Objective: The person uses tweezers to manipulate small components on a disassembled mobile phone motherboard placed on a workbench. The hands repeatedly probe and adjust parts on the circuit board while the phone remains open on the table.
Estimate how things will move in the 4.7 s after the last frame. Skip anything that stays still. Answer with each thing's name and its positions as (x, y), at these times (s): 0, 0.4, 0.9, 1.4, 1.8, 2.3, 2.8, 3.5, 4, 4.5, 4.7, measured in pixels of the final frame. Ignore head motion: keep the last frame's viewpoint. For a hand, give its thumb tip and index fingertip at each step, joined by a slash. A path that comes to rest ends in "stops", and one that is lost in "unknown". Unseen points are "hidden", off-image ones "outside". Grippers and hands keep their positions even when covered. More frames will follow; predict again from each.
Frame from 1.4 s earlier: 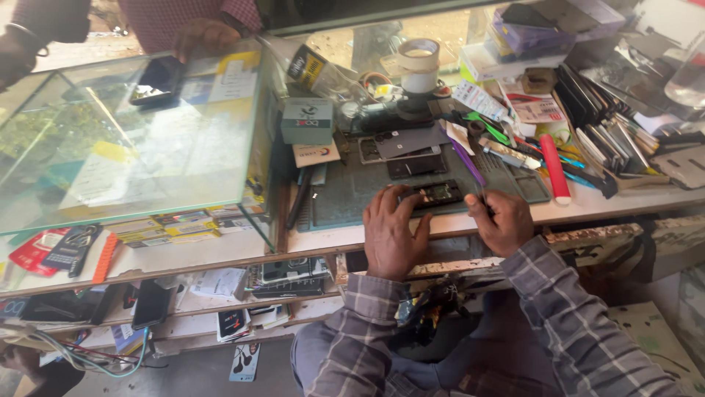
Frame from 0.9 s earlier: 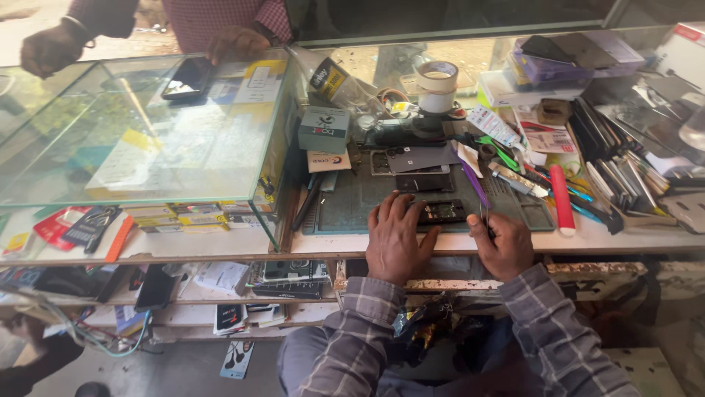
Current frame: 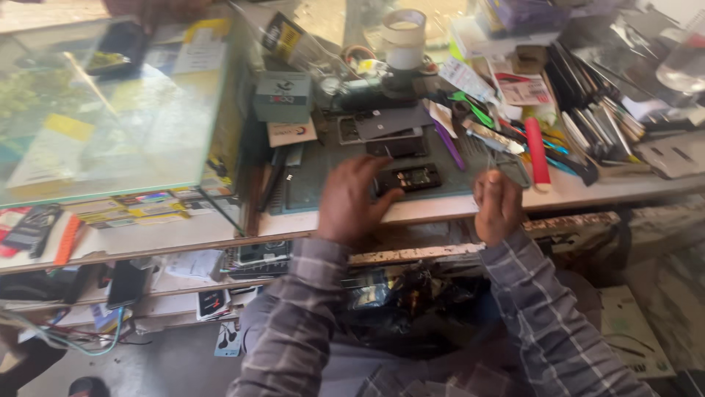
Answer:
metal tweezers: (490, 163) (478, 161) (468, 181) (485, 182) (474, 181) (465, 196) (462, 197) stops
right hand: (494, 172)/(481, 191) (486, 169)/(478, 154) (481, 181)/(475, 161) (468, 182)/(466, 172) (449, 184)/(451, 172) (440, 195)/(442, 189) (438, 196)/(439, 189) (438, 191)/(437, 181) stops

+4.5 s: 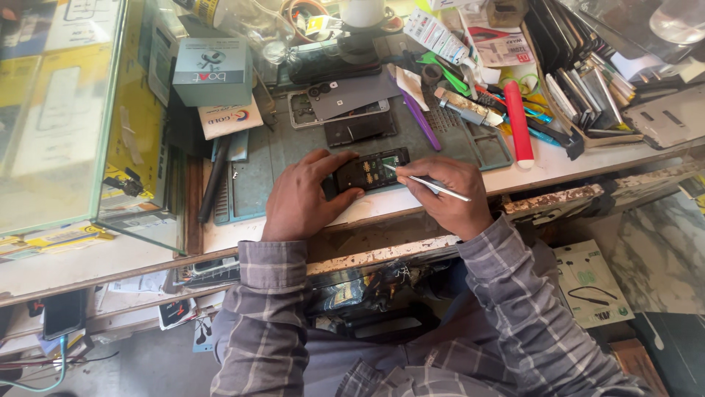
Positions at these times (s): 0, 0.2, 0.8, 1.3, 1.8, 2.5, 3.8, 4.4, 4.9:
metal tweezers: (427, 183) (427, 185) (424, 183) (429, 188) (427, 187) (429, 186) (431, 189) (443, 185) (434, 189)
right hand: (402, 179)/(402, 170) (402, 180)/(403, 170) (403, 178)/(401, 168) (401, 182)/(403, 174) (401, 182)/(402, 172) (401, 183)/(402, 175) (402, 187)/(405, 181) (416, 177)/(420, 169) (409, 180)/(411, 169)

